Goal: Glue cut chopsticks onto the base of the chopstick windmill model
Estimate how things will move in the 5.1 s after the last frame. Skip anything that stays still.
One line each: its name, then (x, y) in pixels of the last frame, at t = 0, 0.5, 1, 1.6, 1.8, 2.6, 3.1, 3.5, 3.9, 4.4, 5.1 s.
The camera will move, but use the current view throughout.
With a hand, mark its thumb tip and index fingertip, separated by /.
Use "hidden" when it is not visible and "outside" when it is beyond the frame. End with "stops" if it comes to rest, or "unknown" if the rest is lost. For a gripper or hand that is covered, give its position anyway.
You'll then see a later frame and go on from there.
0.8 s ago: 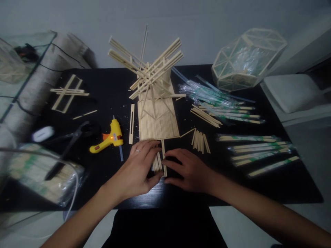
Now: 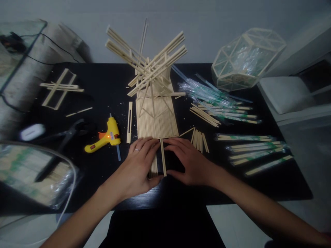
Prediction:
right hand: (168, 170)/(163, 152) (168, 169)/(163, 152) (166, 169)/(162, 150) (166, 169)/(162, 151) (166, 169)/(163, 151) (165, 176)/(161, 149) (166, 175)/(163, 149) (166, 175)/(162, 150) (165, 176)/(162, 150) (165, 176)/(162, 145) (165, 175)/(161, 144)

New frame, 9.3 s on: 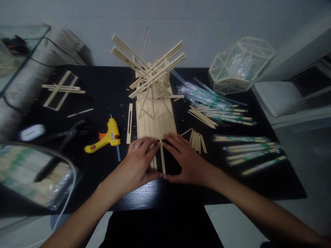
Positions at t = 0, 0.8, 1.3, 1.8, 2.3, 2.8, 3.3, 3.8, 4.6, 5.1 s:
left hand: (161, 169)/(163, 145) (162, 170)/(164, 145) (161, 170)/(163, 145) (160, 170)/(162, 144) (160, 168)/(162, 144) (160, 168)/(163, 144) (160, 169)/(164, 144) (150, 169)/(154, 150) (160, 172)/(162, 149) (159, 176)/(160, 147)
right hand: (164, 176)/(160, 145) (164, 176)/(160, 145) (164, 176)/(160, 145) (164, 180)/(161, 142) (167, 165)/(160, 143) (167, 164)/(160, 143) (166, 164)/(160, 143) (168, 162)/(162, 149) (166, 165)/(159, 157) (174, 151)/(167, 150)

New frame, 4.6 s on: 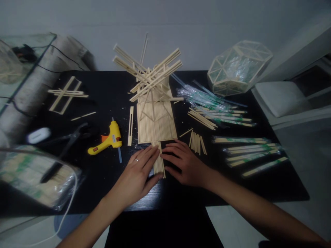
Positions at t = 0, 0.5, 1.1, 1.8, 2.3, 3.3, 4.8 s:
bunch of cut chopsticks: (202, 119) (202, 119) (198, 116) (198, 117) (198, 115) (175, 155) (176, 156)
left hand: (160, 173)/(162, 151) (160, 177)/(160, 149) (161, 179)/(167, 157) (159, 178)/(165, 161) (160, 178)/(166, 160) (160, 160)/(161, 149) (178, 161)/(181, 151)
right hand: (167, 166)/(160, 158) (174, 152)/(167, 152) (203, 123)/(201, 119) (204, 123)/(203, 123) (205, 128)/(201, 123) (174, 155)/(178, 162) (171, 161)/(165, 162)

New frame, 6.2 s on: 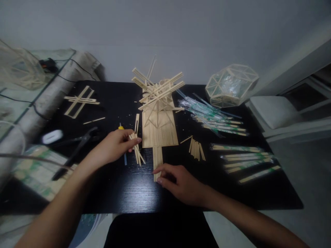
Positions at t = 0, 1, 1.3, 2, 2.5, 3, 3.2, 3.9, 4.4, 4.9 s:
single cut chopstick: hidden hidden hidden hidden (143, 154) (144, 158) (159, 176) (165, 165) (164, 166) (169, 166)
single cut chopstick: hidden hidden hidden hidden hidden (138, 152) (152, 167) (167, 161) (168, 166) (171, 166)
left hand: (142, 140)/(133, 147) (140, 134)/(138, 132) (140, 134)/(138, 135) (140, 134)/(138, 137) (139, 137)/(139, 139) (145, 139)/(143, 144) (161, 148)/(158, 151) (167, 148)/(159, 143) (169, 147)/(163, 142) (171, 182)/(171, 165)
right hand: (158, 181)/(152, 178) (160, 174)/(157, 175) (160, 174)/(157, 175) (161, 173)/(157, 174) (160, 173)/(158, 174) (161, 169)/(159, 169) (160, 171)/(159, 165) (165, 165)/(164, 163) (164, 168)/(164, 164) (169, 170)/(171, 159)

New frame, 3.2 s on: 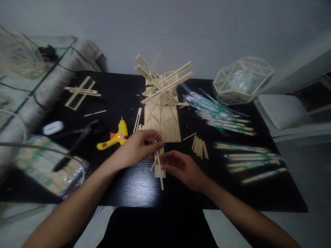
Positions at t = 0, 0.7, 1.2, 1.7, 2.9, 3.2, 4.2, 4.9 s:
single cut chopstick: (160, 172) (167, 162) (166, 162) (171, 163) (167, 163) (167, 162) stops
single cut chopstick: (154, 163) (169, 158) (170, 162) (173, 162) (169, 161) stops
left hand: (164, 144)/(161, 147) (170, 144)/(162, 139) (171, 143)/(166, 137) (172, 178)/(173, 161) (168, 179)/(171, 155) (168, 178)/(170, 156) (166, 177)/(170, 156) (163, 177)/(170, 161)
right hand: (162, 167)/(161, 161) (167, 161)/(166, 159) (166, 165)/(166, 160) (170, 167)/(173, 156) (173, 161)/(168, 150) (173, 171)/(166, 151) (168, 179)/(166, 150) (168, 177)/(166, 150)

